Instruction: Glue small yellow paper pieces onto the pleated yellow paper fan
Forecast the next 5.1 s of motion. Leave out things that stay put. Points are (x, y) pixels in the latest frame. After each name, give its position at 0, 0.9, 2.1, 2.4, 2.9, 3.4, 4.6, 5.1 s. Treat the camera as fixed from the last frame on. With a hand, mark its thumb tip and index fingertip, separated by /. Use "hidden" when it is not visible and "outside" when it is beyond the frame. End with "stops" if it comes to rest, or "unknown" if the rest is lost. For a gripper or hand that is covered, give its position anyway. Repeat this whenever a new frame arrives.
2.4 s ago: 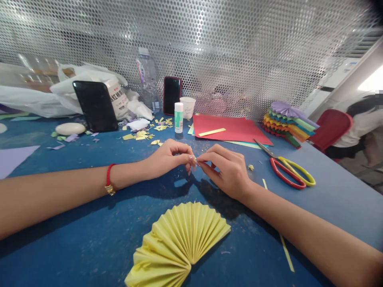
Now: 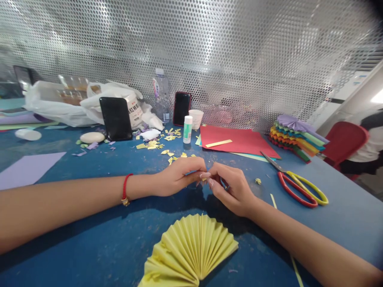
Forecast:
left hand: (209, 174)/(200, 182) (209, 174)/(200, 183) (212, 172)/(202, 182) (213, 171)/(201, 181) (212, 173)/(206, 176) (207, 189)/(204, 189) (183, 191)/(195, 181) (185, 193)/(189, 189)
right hand: (210, 180)/(208, 184) (214, 179)/(216, 185) (212, 179)/(211, 184) (214, 177)/(215, 183) (215, 161)/(217, 169) (212, 165)/(213, 171) (209, 163)/(212, 170) (199, 142)/(201, 143)

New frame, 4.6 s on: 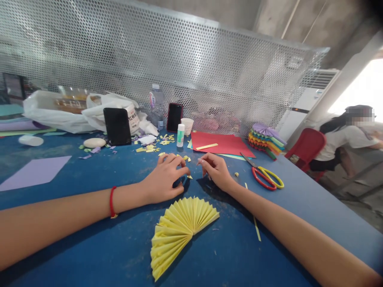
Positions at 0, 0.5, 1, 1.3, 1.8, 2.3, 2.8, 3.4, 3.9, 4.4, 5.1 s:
small yellow paper piece: (190, 177) (190, 177) (190, 177) (190, 177) (190, 177) (190, 177) (190, 177) (190, 177) (190, 177) (181, 171) (181, 170)
green and white glue stick: (181, 136) (181, 136) (187, 126) (203, 139) (198, 161) (193, 159) (192, 159) (190, 159) (195, 159) (197, 163) (195, 164)
left hand: (179, 182)/(188, 175) (180, 184)/(183, 181) (175, 184)/(182, 182) (176, 182)/(185, 181) (175, 182)/(186, 180) (176, 182)/(186, 179) (176, 182)/(185, 179) (176, 181)/(180, 181) (179, 179)/(184, 179) (179, 169)/(182, 176) (178, 169)/(180, 174)
right hand: (198, 159)/(200, 165) (190, 146)/(192, 146) (179, 124)/(182, 123) (195, 133)/(204, 137) (187, 158)/(194, 158) (182, 161)/(189, 159) (180, 163)/(189, 159) (179, 162)/(187, 157) (183, 160)/(192, 159) (185, 168)/(194, 159) (181, 171)/(189, 159)

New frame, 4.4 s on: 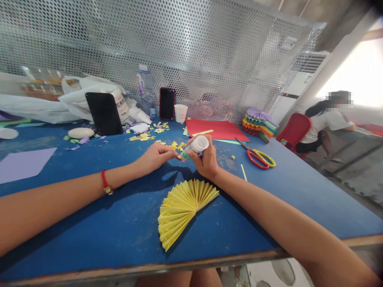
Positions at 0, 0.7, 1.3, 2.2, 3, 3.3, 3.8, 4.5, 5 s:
small yellow paper piece: (180, 157) (179, 156) (182, 155) (182, 154) (186, 160) (186, 160) (185, 160) (184, 159) (187, 161)
green and white glue stick: (195, 147) (193, 149) (194, 146) (193, 145) (199, 140) (193, 143) (189, 145) (191, 142) (189, 144)
left hand: (178, 154)/(181, 161) (176, 154)/(179, 160) (181, 153)/(182, 159) (180, 153)/(183, 157) (177, 162)/(184, 157) (172, 161)/(179, 158) (172, 161)/(180, 161) (172, 162)/(179, 161) (177, 164)/(182, 162)
right hand: (184, 152)/(192, 143) (181, 155)/(188, 143) (183, 149)/(188, 140) (183, 148)/(188, 140) (191, 138)/(198, 136) (185, 142)/(192, 142) (181, 144)/(187, 142) (184, 143)/(190, 141) (180, 145)/(186, 143)

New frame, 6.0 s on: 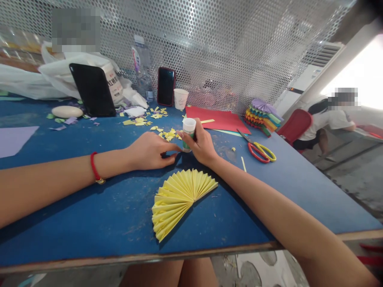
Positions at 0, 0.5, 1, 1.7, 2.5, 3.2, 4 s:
small yellow paper piece: (184, 150) (185, 150) (185, 150) (184, 142) (182, 142) (182, 147) (186, 155)
green and white glue stick: (188, 133) (187, 133) (189, 131) (198, 131) (196, 137) (211, 121) (210, 123)
left hand: (173, 155)/(179, 153) (173, 155)/(177, 154) (172, 156)/(173, 158) (180, 141)/(181, 146) (181, 144)/(180, 145) (180, 150)/(178, 150) (178, 157)/(182, 157)
right hand: (179, 132)/(187, 130) (178, 132)/(184, 130) (180, 131)/(189, 131) (190, 131)/(196, 125) (184, 139)/(189, 128) (205, 129)/(203, 133) (192, 146)/(188, 143)

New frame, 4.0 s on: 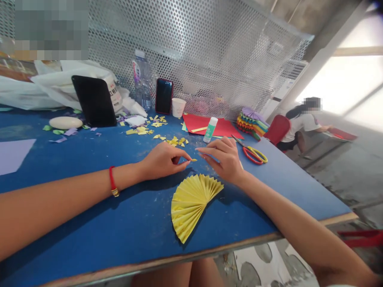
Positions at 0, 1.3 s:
right hand: (203, 153)/(198, 149) (206, 157)/(206, 161)

